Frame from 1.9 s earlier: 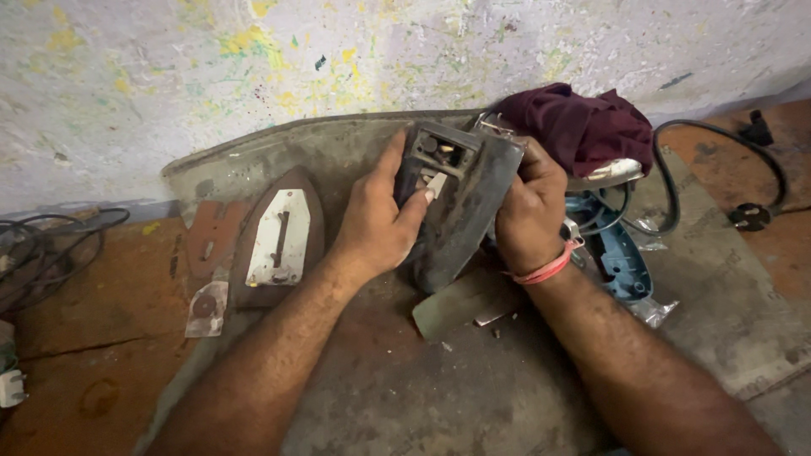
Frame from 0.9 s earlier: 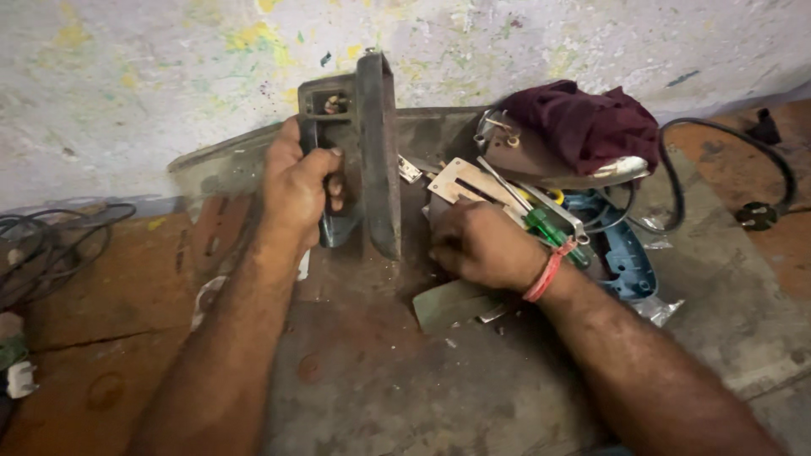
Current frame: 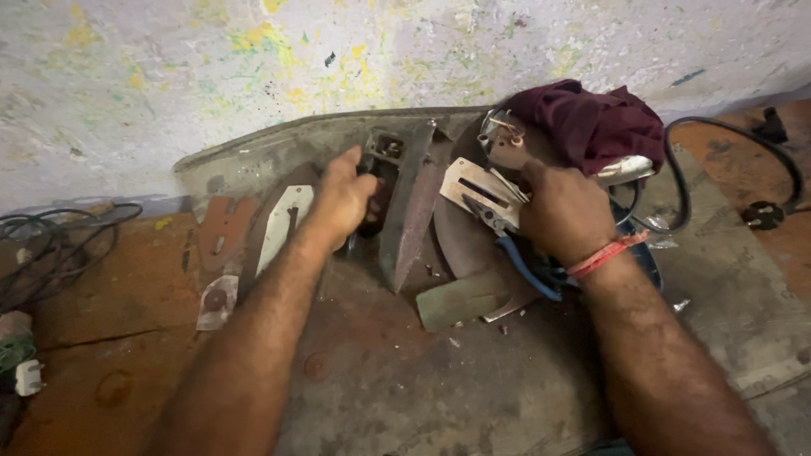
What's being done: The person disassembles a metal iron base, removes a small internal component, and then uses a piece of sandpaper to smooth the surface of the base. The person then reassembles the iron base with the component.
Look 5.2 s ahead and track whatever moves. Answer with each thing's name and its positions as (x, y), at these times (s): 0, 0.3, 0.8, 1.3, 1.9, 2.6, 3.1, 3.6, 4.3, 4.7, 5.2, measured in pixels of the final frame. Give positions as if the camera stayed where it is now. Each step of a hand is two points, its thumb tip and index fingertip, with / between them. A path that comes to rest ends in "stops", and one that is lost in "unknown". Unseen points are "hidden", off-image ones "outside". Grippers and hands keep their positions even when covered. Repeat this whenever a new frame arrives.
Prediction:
metal iron base shell: (413, 206) (411, 203) (411, 192) (410, 196) (409, 196) (407, 195) (408, 193) (408, 191) (412, 191) (417, 195) (394, 191)
black iron handle: (371, 181) (379, 171) (366, 167) (376, 165) (373, 169) (371, 169) (371, 169) (372, 166) (376, 164) (379, 168) hidden
blue-handled pliers: (509, 241) (509, 241) (504, 231) (500, 227) (497, 228) (466, 234) (457, 233) (452, 233) (453, 237) (460, 243) (456, 222)
left hand: (372, 184)/(364, 151) (361, 196)/(367, 146) (388, 156)/(368, 144) (398, 168)/(369, 145) (398, 169)/(368, 148) (395, 166)/(364, 141) (396, 167)/(366, 145) (396, 167)/(370, 143) (399, 165)/(368, 140) (402, 169)/(370, 144) (364, 158)/(370, 158)
right hand: (530, 196)/(526, 184) (505, 200)/(524, 176) (506, 271)/(527, 233) (510, 246)/(524, 233) (505, 269)/(526, 246) (487, 261)/(490, 253) (468, 254)/(485, 252) (464, 255)/(477, 247) (482, 258)/(477, 243) (453, 253)/(474, 228) (494, 252)/(485, 213)

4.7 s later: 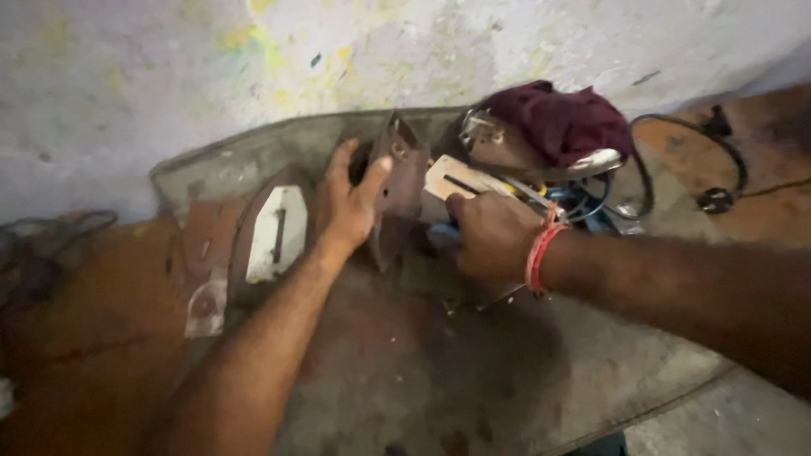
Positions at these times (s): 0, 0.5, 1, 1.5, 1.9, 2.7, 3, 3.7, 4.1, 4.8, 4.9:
metal iron base shell: (398, 189) (374, 186) (382, 185) (350, 179) (353, 181) (373, 185) stops
blue-handled pliers: (442, 232) (437, 212) (428, 228) (427, 275) (478, 250) (439, 231) (435, 228) stops
left hand: (383, 163)/(349, 141) (344, 154)/(349, 155) (343, 156)/(336, 140) (313, 158)/(315, 145) (325, 165)/(321, 158) (348, 167)/(333, 160) (350, 169)/(328, 162) stops
right hand: (437, 241)/(455, 217) (476, 238)/(466, 200) (460, 263)/(467, 239) (443, 318)/(453, 291) (486, 274)/(494, 256) (467, 260)/(468, 228) (467, 263)/(467, 239) (458, 257)/(459, 230) (467, 251)/(465, 223) (471, 254)/(465, 221) (472, 256)/(467, 225)

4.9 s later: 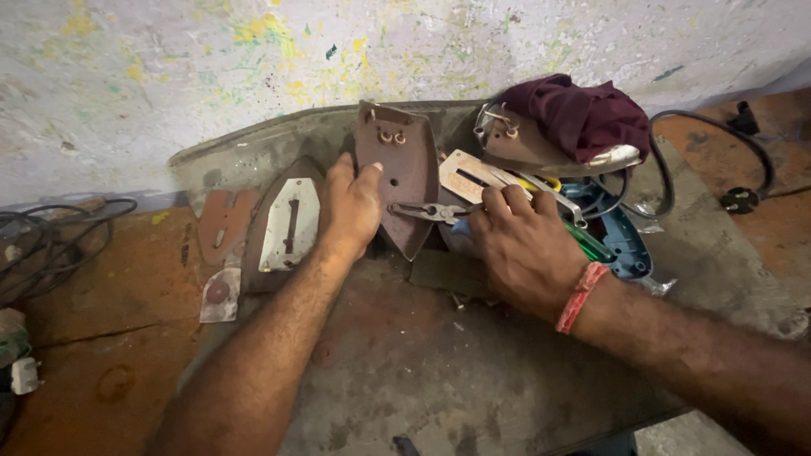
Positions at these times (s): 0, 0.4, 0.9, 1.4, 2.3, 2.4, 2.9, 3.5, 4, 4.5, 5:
metal iron base shell: (397, 179) (395, 178) (394, 177) (394, 179) (422, 183) (419, 182) (414, 185) (410, 170) (413, 170) (416, 173) (414, 181)
blue-handled pliers: (455, 218) (455, 215) (456, 211) (457, 205) (551, 196) (557, 228) (555, 225) (552, 219) stops
left hand: (374, 163)/(354, 154) (373, 162)/(353, 151) (373, 165)/(354, 151) (371, 171)/(373, 170) (399, 157)/(373, 149) (396, 162)/(379, 161) (395, 157)/(365, 152) (399, 157)/(382, 166) (402, 154)/(379, 155) (413, 155)/(393, 158) (377, 196)/(359, 180)
right hand: (490, 251)/(486, 219) (470, 239)/(467, 180) (489, 224)/(478, 191) (493, 218)/(475, 187) (544, 209)/(563, 180) (550, 251)/(578, 220) (493, 229)/(516, 216) (410, 220)/(404, 203) (422, 221)/(400, 193) (412, 224)/(406, 201) (411, 221)/(418, 208)

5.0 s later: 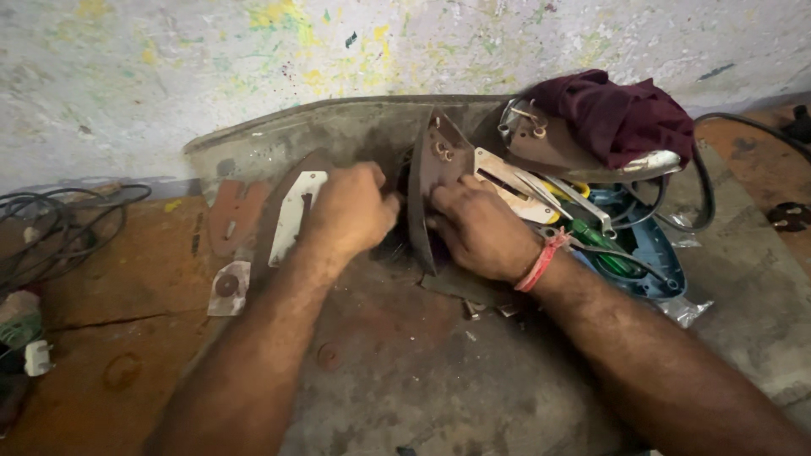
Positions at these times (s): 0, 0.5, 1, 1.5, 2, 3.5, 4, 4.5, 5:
metal iron base shell: (436, 185) (434, 187) (436, 186) (441, 190) (444, 190) (481, 140) (486, 138) (426, 170) (498, 133)
black iron handle: (399, 209) (395, 210) (396, 213) (401, 215) (405, 213) (392, 168) (373, 178) (392, 195) (415, 189)
left hand: (396, 198)/(378, 180) (391, 214)/(377, 197) (397, 216)/(396, 192) (408, 250)/(411, 224) (406, 239)/(415, 214) (376, 212)/(385, 186) (360, 203)/(366, 180) (402, 216)/(395, 191) (423, 229)/(404, 219)
right hand: (430, 227)/(438, 214) (435, 224)/(441, 213) (444, 231)/(443, 220) (439, 235)/(437, 217) (441, 231)/(449, 220) (464, 193)/(487, 185) (485, 183)/(494, 177) (453, 233)/(478, 227) (531, 150)/(517, 133)

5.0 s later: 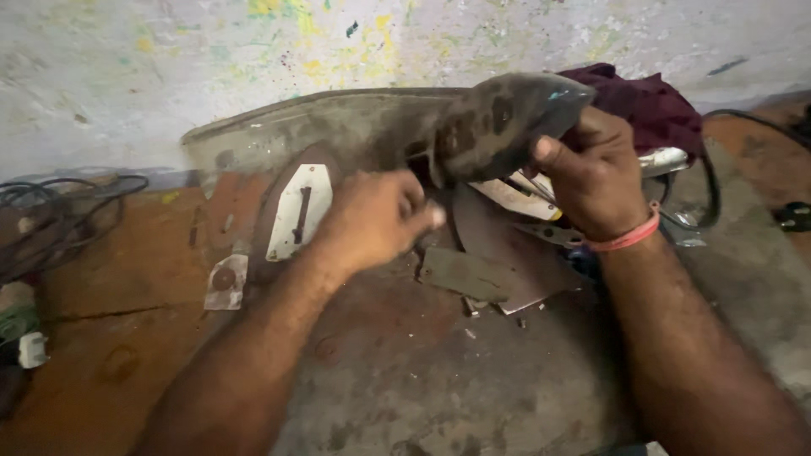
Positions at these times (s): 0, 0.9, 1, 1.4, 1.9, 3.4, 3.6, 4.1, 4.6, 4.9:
metal iron base shell: (509, 124) (466, 147) (462, 152) (443, 158) (444, 208) (437, 210) (437, 210) (444, 211) (413, 154) (368, 180)
black iron handle: (423, 180) (353, 170) (348, 160) (355, 158) (364, 189) (298, 148) (275, 192) stops
left hand: (430, 221)/(411, 211) (356, 146)/(339, 123) (347, 134)/(332, 108) (357, 130)/(341, 105) (369, 145)/(371, 131) (301, 182)/(307, 162) (379, 156)/(363, 126) (420, 157)/(412, 155) (342, 101)/(352, 109) (321, 104)/(325, 114)
right hand: (543, 142)/(529, 125) (559, 145)/(523, 166) (542, 144)/(517, 184) (469, 212)/(465, 168) (456, 224)/(493, 223) (474, 198)/(484, 172) (471, 194)/(482, 167) (470, 193)/(481, 171) (496, 209)/(494, 198) (457, 280)/(446, 250)

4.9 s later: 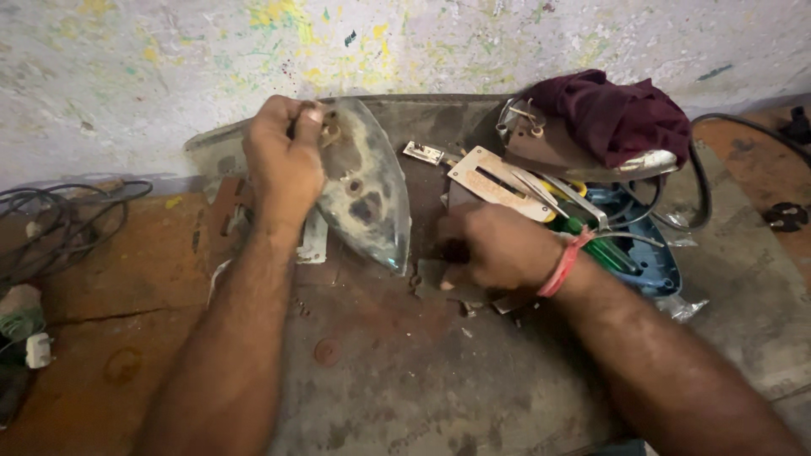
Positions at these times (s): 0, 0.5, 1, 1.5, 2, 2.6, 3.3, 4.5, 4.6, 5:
metal iron base shell: (360, 184) (351, 180) (332, 165) (339, 174) (326, 199) (341, 237) (415, 274) stops
green sandpaper piece: (452, 279) (487, 204) (404, 303) (438, 268) (468, 238) (440, 290) (470, 212) hidden hidden hidden
left hand: (312, 110)/(316, 120) (298, 109)/(297, 115) (258, 99)/(261, 107) (279, 106)/(280, 114) (284, 116)/(293, 118) (324, 155)/(323, 163) (411, 197)/(398, 205) (393, 208)/(386, 197) stops
right hand: (450, 281)/(438, 252) (480, 215)/(474, 199) (418, 295)/(395, 286) (387, 380)/(370, 361) (467, 241)/(471, 253) (445, 270)/(432, 280) (465, 201)/(460, 194) (423, 239)/(429, 227) (425, 255)/(430, 236) (430, 260)/(438, 248)

